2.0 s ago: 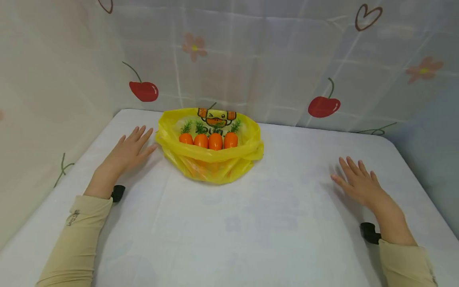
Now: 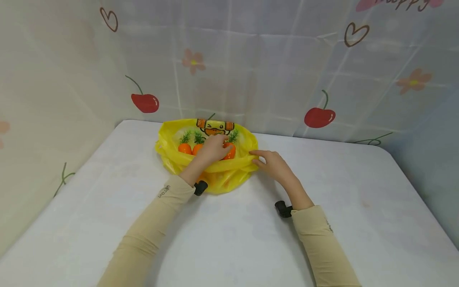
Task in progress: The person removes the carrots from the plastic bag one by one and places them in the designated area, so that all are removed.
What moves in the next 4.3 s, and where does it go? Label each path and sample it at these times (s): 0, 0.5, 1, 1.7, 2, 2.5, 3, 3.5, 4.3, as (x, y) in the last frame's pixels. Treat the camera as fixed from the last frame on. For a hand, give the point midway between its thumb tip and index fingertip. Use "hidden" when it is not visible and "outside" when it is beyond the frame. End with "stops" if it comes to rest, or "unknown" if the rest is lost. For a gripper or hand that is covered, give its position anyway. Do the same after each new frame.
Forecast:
orange toy carrot: (229, 157) (233, 159) (236, 158) (231, 129) (237, 167) (248, 210) (246, 217) (248, 218) (259, 223)
left hand: (233, 143) (238, 149) (240, 147) (226, 112) (234, 144) (248, 187) (249, 194) (248, 196) (245, 190)

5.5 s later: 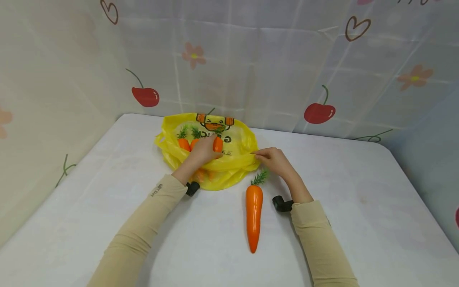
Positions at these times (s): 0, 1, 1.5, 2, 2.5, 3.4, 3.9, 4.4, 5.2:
orange toy carrot: (217, 152) (218, 148) (219, 139) (220, 132) (222, 137) (230, 200) (226, 205) (228, 208) (239, 213)
left hand: (222, 144) (222, 134) (222, 125) (221, 119) (222, 121) (237, 182) (235, 190) (235, 190) (237, 194)

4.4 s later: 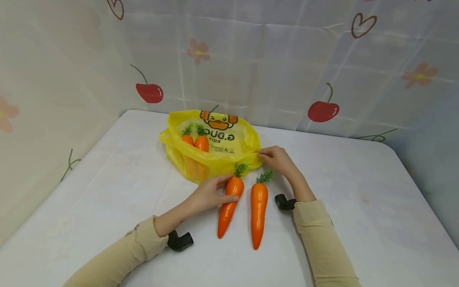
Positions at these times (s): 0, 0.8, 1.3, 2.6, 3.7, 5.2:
orange toy carrot: (230, 205) (242, 210) stops
orange toy carrot: (202, 152) (202, 152) (202, 152) (205, 151) (208, 148) (195, 120)
left hand: (238, 187) (240, 190) (233, 167) (210, 143) (216, 140) (193, 104)

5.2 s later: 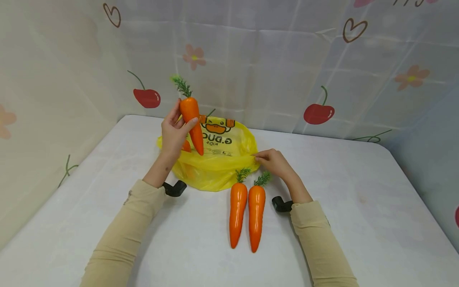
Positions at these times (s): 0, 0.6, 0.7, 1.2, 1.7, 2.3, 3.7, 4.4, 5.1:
orange toy carrot: (192, 124) (200, 153) (202, 162) (209, 197) (214, 203) (220, 208) (220, 216) stops
left hand: (190, 108) (199, 133) (202, 142) (215, 175) (221, 183) (226, 189) (205, 145) (190, 150) (193, 145)

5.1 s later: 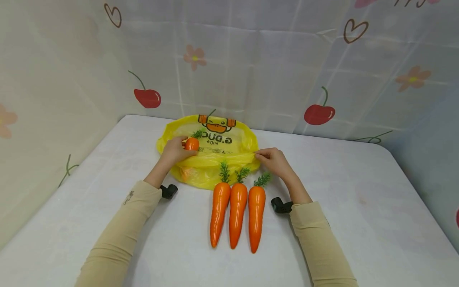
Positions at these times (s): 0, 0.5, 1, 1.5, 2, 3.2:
orange toy carrot: (190, 152) (192, 147) (191, 142) (186, 128) (189, 141) (201, 213)
left hand: (193, 144) (194, 137) (193, 128) (183, 113) (186, 124) (203, 193)

